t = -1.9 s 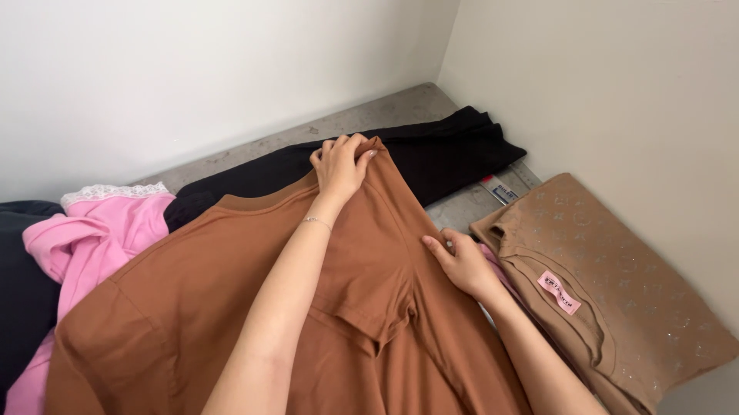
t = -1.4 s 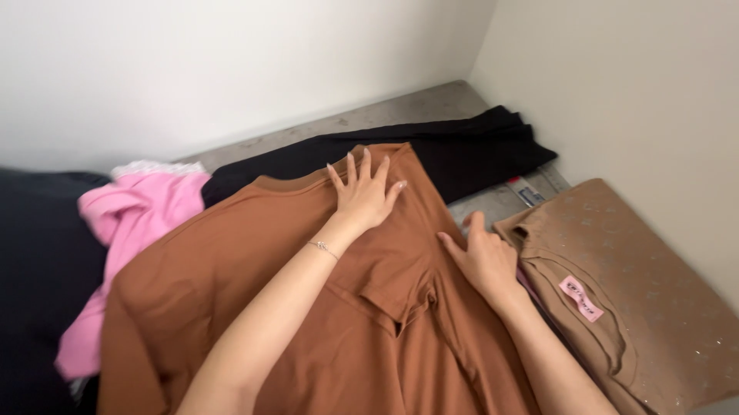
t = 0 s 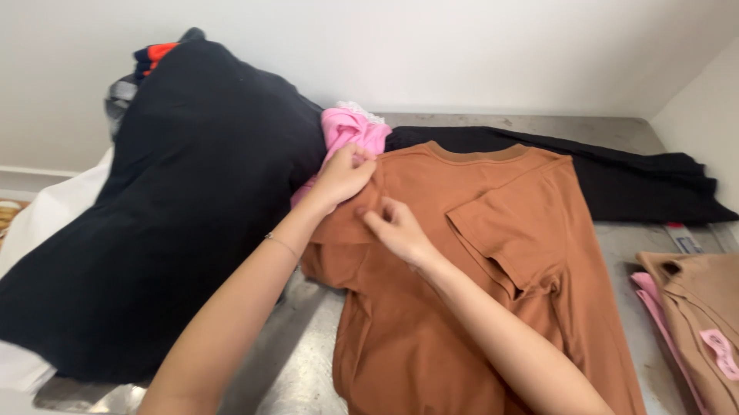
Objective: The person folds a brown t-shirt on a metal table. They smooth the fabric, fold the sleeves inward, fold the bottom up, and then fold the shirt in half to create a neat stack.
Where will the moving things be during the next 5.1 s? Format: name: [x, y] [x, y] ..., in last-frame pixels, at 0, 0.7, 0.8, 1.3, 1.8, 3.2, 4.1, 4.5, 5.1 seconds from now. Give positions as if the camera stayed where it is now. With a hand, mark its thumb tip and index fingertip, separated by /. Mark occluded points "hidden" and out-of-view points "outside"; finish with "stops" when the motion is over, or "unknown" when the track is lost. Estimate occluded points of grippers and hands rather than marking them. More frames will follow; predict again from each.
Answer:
brown t-shirt: [473, 305] [487, 305] [488, 303] [484, 298] [494, 295] [513, 332] [504, 316] [511, 328] [528, 346]
left hand: [377, 162]/[373, 159] [423, 143]/[425, 142] [427, 141]/[428, 137] [429, 156]/[425, 155] [435, 134]/[434, 136] [391, 402]/[378, 373] outside outside/[384, 372] outside
right hand: [355, 211]/[359, 220] [564, 234]/[552, 238] [565, 240]/[552, 247] [525, 260]/[537, 266] [541, 246]/[550, 243] [405, 405]/[405, 360] [403, 398]/outside [405, 404]/outside [447, 375]/[464, 404]

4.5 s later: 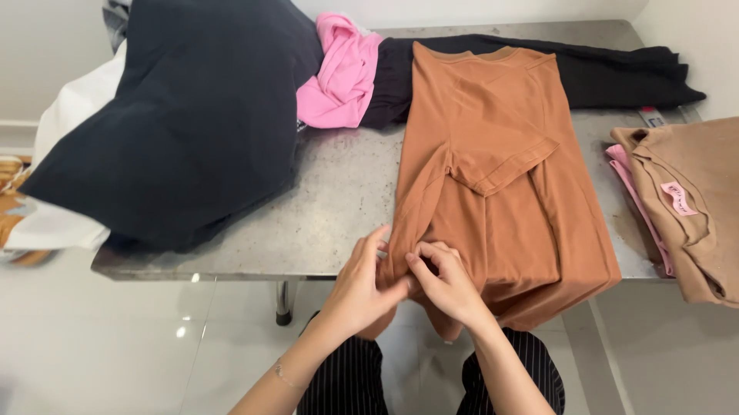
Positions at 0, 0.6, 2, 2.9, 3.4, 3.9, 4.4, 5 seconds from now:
brown t-shirt: [494, 179] [509, 192] [508, 192] [509, 182] [494, 185] [496, 184] [495, 183] [491, 190]
left hand: [409, 288]/[386, 231] [418, 296]/[432, 265] [449, 343]/[454, 316] [443, 213]/[445, 211] [456, 186]/[453, 143] [500, 173]/[486, 143] [454, 144]/[435, 119] [442, 67]/[414, 70]
right hand: [406, 257]/[410, 271] [441, 233]/[456, 250] [431, 264]/[432, 268] [451, 183]/[455, 172] [502, 136]/[532, 151] [556, 124]/[548, 117] [541, 139]/[544, 118] [533, 144]/[522, 126]

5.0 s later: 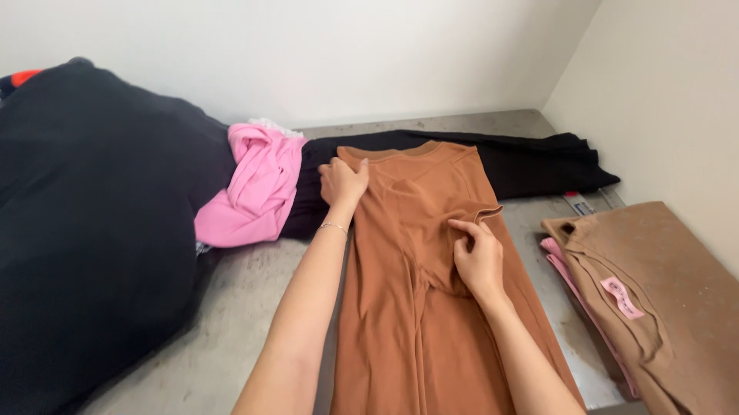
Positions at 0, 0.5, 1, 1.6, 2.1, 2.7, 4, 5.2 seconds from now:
brown t-shirt: [430, 288] [424, 281] [421, 283] [429, 286] [429, 295] [430, 295] [429, 301] [431, 305]
left hand: [366, 163]/[341, 166] [335, 143]/[332, 147] [399, 199]/[392, 169] [417, 305]/[404, 281] [379, 318]/[374, 312] [368, 309]/[369, 302] [369, 316]/[371, 308] [369, 310]/[373, 303]
right hand: [462, 241]/[449, 223] [474, 246]/[464, 223] [445, 227]/[458, 202] [434, 236]/[435, 221] [400, 335]/[408, 330] [382, 354]/[399, 352] [387, 352]/[388, 340] [377, 343]/[389, 339]

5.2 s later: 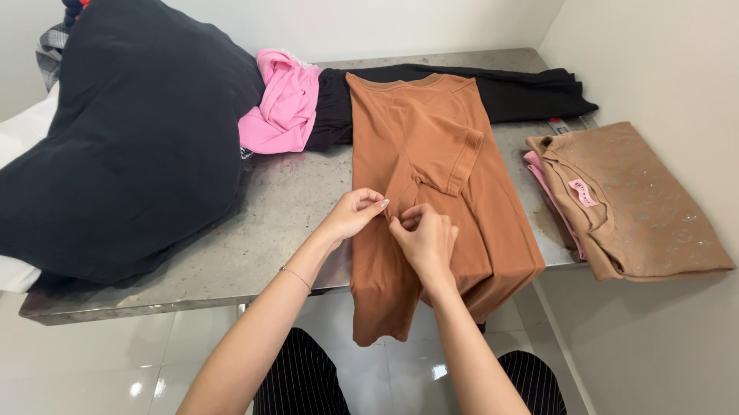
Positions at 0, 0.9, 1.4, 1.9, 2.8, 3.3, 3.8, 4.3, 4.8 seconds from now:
left hand: [385, 204]/[387, 200] [389, 206]/[391, 200] [375, 231]/[377, 218] [352, 219]/[356, 210] [351, 214]/[345, 212] [346, 207]/[351, 221] [355, 229]/[363, 223] [361, 257]/[348, 255] [353, 257]/[338, 250]
right hand: [393, 222]/[402, 221] [391, 222]/[394, 225] [425, 213]/[422, 217] [394, 217]/[398, 205] [397, 240]/[396, 254] [404, 237]/[408, 242] [417, 260]/[415, 271] [403, 304]/[405, 312] [388, 324]/[383, 314]

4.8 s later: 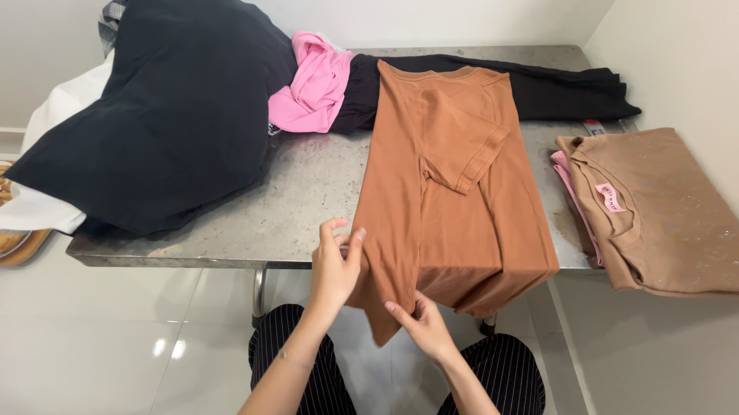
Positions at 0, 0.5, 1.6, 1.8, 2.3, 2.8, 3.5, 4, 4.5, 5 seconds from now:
brown t-shirt: [453, 190] [452, 189] [451, 194] [451, 193] [443, 194] [441, 189] [447, 185] [450, 176] [447, 181] [446, 193]
left hand: [361, 233]/[348, 227] [372, 296]/[367, 295] [412, 229]/[401, 216] [418, 172]/[415, 163] [399, 99]/[381, 84] [384, 71]/[376, 68] [404, 73]/[399, 49] [435, 161]/[435, 143] [420, 156]/[410, 140] [413, 159]/[405, 138]
right hand: [389, 303]/[386, 294] [403, 311]/[411, 302] [499, 202]/[494, 193] [494, 135]/[511, 135] [480, 134]/[485, 133] [466, 112]/[472, 117] [482, 104]/[489, 96] [425, 194]/[441, 195] [425, 211]/[421, 224] [425, 306]/[439, 318]

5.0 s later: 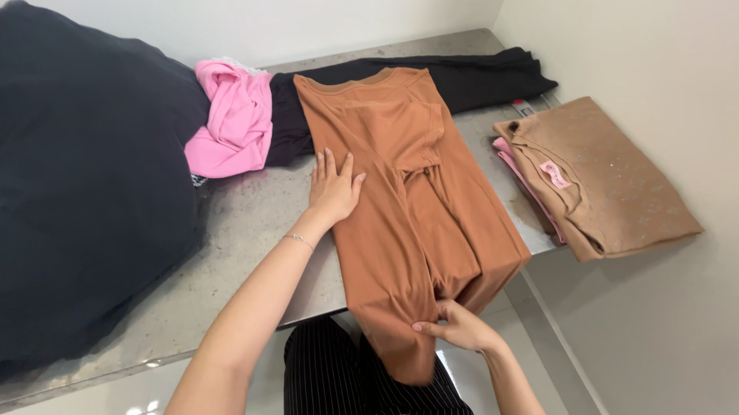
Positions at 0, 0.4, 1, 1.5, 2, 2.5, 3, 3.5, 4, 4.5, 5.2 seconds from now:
brown t-shirt: [404, 202] [406, 209] [406, 203] [401, 199] [398, 197] [396, 195] [404, 202] [412, 219] [420, 233] [418, 214] [404, 178]
left hand: [361, 174]/[348, 153] [426, 213]/[428, 185] [472, 184]/[459, 192] [440, 173]/[427, 178] [474, 213]/[457, 209] [475, 260]/[485, 207] [471, 327]/[496, 314] [372, 347]/[411, 343] [402, 361]/[423, 354] [377, 319]/[391, 297] [345, 169]/[346, 170]
right hand: [412, 326]/[429, 334] [428, 328]/[436, 338] [501, 299]/[504, 292] [482, 327]/[482, 316] [486, 273]/[482, 265] [497, 292]/[493, 290] [467, 308]/[464, 290] [483, 333]/[474, 309] [502, 341]/[493, 308] [553, 281]/[527, 257] [476, 180]/[464, 168]

